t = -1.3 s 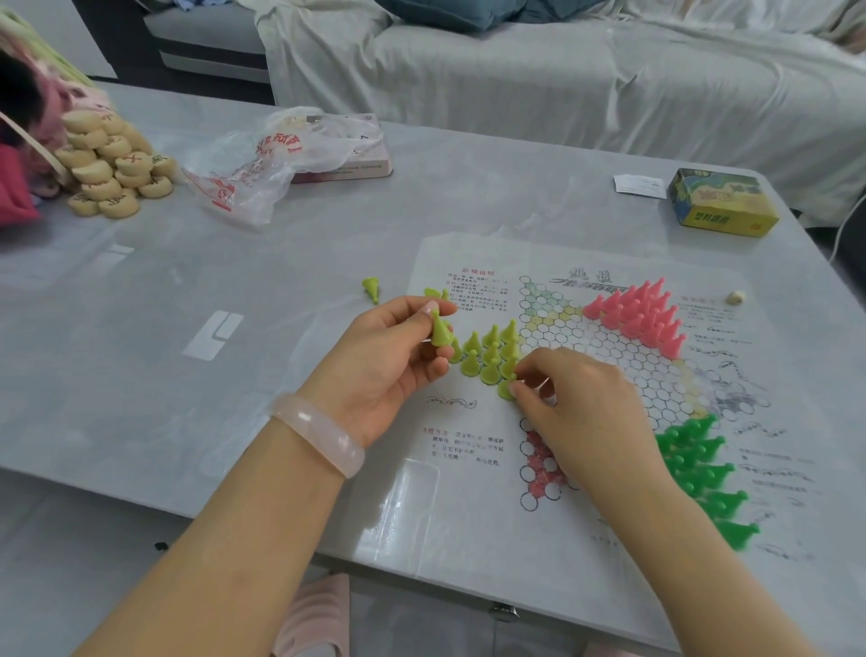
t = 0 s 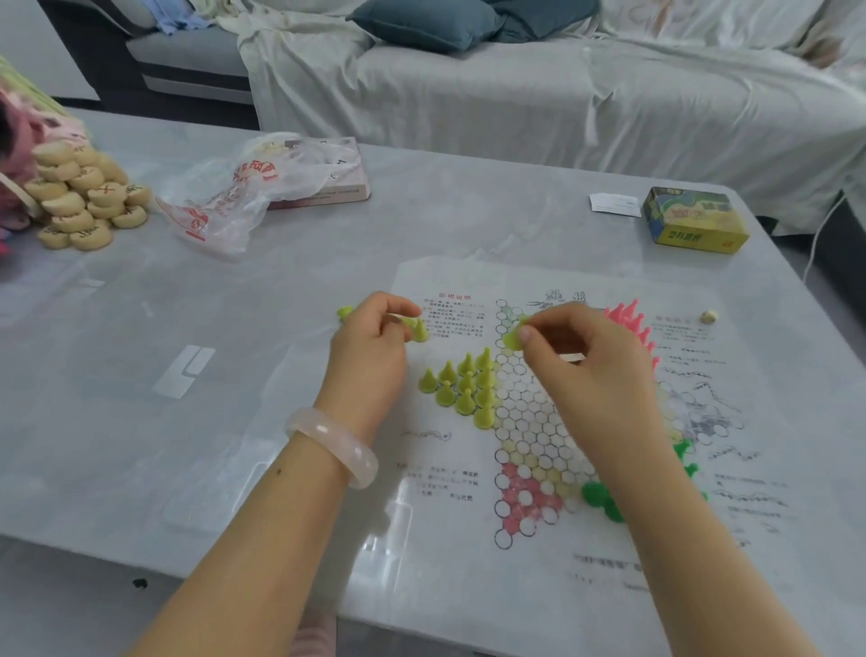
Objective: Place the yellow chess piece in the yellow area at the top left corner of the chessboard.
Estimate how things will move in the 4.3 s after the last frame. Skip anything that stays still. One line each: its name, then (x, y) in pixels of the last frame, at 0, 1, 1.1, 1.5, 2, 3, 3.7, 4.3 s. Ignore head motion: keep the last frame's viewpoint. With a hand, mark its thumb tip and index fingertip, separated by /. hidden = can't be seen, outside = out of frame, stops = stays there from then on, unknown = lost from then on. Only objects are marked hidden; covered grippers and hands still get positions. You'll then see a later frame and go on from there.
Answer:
yellow cone chess piece: (514, 337) (506, 355) stops
yellow cone chess piece: (421, 331) (406, 325) (406, 321) (413, 316) (446, 324) (500, 372) stops
yellow cone chess piece: (410, 324) (391, 330) (391, 324) (397, 319) (404, 317) (422, 315) (443, 335) (512, 315)
left hand: (386, 321)/(420, 311) (405, 319)/(405, 322) (407, 315)/(407, 317) (417, 309)/(415, 313) (457, 326)/(460, 327) (427, 315)/(423, 315) (451, 340)/(450, 334) (312, 326)/(350, 304)
right hand: (520, 328)/(514, 326) (515, 340)/(507, 335) (512, 341)/(503, 334) (513, 344)/(508, 331) (451, 322)/(442, 315) (510, 359)/(507, 358) (488, 325)/(473, 318) (518, 308)/(512, 295)

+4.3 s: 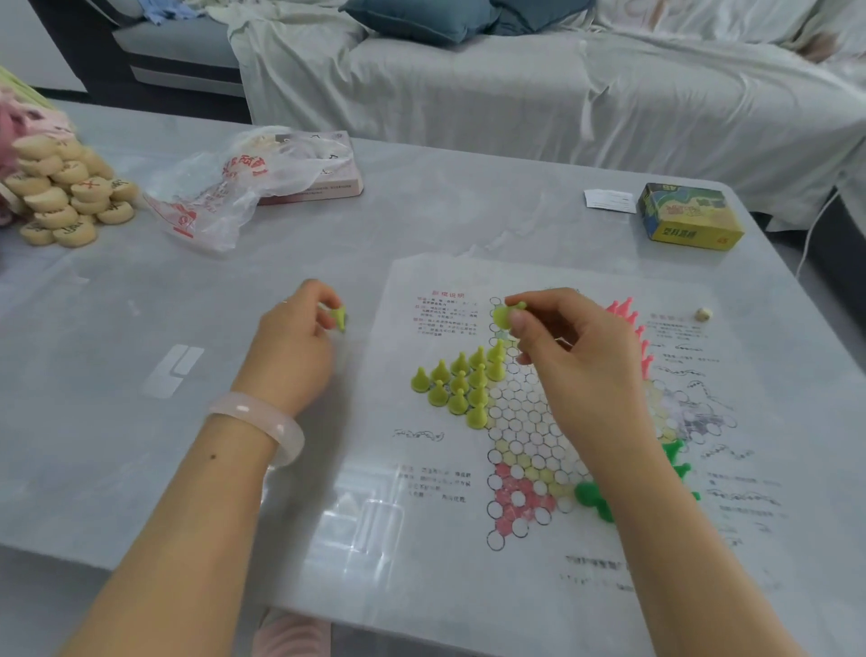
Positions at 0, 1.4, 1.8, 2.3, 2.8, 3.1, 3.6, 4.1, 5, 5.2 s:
yellow cone chess piece: (505, 316) (497, 390) stops
yellow cone chess piece: (338, 318) (376, 325) (394, 329) (483, 359) (507, 409) (496, 409) stops
yellow cone chess piece: hidden hidden hidden hidden (396, 344) (396, 348) (432, 356) (475, 367) (496, 433) (496, 435)
left hand: (302, 326)/(341, 303) (381, 324)/(385, 308) (400, 331)/(390, 318) (496, 364)/(480, 357) (405, 347)/(420, 325) (404, 345)/(420, 325) (399, 344)/(422, 323) (482, 359)/(503, 305) (426, 321)/(432, 265) (428, 321)/(435, 265)
right hand: (511, 308)/(505, 296) (502, 374)/(500, 374) (503, 380)/(502, 365) (486, 359)/(480, 349) (512, 395)/(509, 397) (501, 394)/(501, 397) (498, 395)/(497, 393) (480, 362)/(470, 353) (498, 421)/(499, 423) (498, 420)/(500, 425)

